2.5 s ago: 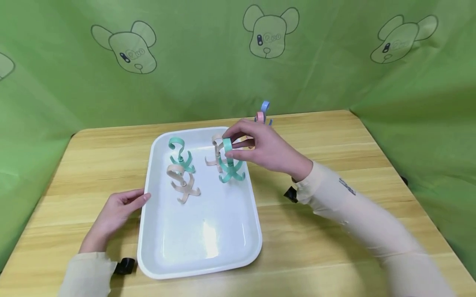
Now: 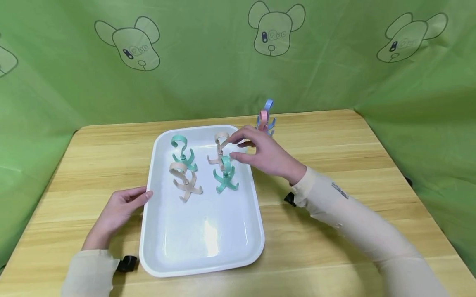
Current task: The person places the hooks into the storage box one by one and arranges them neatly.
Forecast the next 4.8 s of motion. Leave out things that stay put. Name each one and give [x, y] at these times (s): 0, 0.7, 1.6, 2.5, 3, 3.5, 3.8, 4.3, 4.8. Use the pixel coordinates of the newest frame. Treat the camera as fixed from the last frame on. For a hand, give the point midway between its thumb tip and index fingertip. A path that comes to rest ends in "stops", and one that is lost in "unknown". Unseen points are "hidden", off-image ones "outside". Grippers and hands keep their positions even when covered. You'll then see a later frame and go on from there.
blue plastic hook: [269, 118] [269, 118] [269, 118] [269, 118] [269, 117] [272, 114] [278, 112] [289, 112] [292, 114]
right hand: [241, 148] [272, 117] [291, 100] [282, 102] [280, 105] [284, 102] [290, 99] [302, 97] [309, 99]

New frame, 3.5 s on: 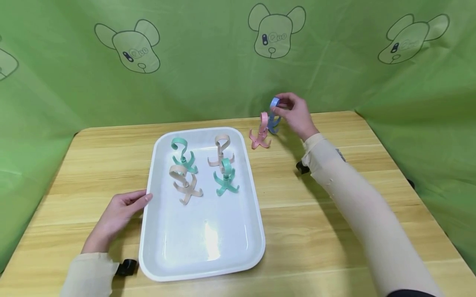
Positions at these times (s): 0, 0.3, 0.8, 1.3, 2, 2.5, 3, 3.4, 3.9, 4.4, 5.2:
blue plastic hook: [272, 117] [278, 114] [289, 114] [294, 115] [291, 129] [280, 140] [270, 150] [262, 159] [255, 176] [235, 193] [200, 212]
right hand: [285, 104] [291, 101] [303, 99] [309, 101] [306, 112] [293, 124] [283, 133] [275, 139] [265, 159] [245, 181] [204, 204]

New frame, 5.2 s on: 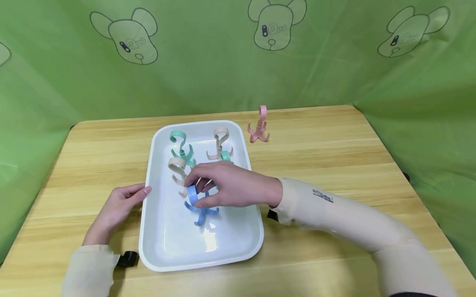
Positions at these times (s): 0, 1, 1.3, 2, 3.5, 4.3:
blue plastic hook: [199, 205] [188, 209] stops
right hand: [203, 197] [191, 202] [190, 205] [193, 201] [252, 140] [270, 117]

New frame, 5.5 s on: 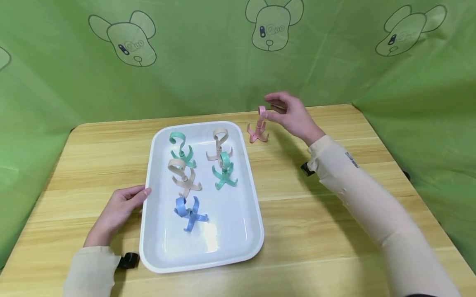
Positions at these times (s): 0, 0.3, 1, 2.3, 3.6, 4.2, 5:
pink plastic hook: [260, 125] [260, 125] [260, 124] [267, 128] [263, 152] [255, 170] [244, 183]
right hand: [275, 107] [274, 110] [272, 113] [282, 113] [278, 134] [267, 154] [253, 167]

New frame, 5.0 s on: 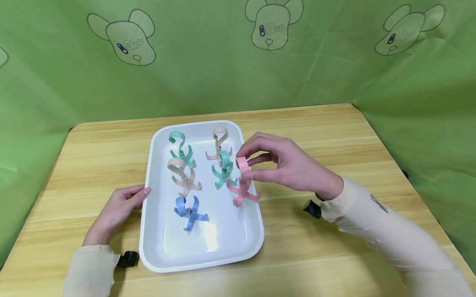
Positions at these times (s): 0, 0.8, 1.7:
pink plastic hook: [244, 182] [231, 195] [229, 204]
right hand: [253, 166] [239, 180] [234, 191]

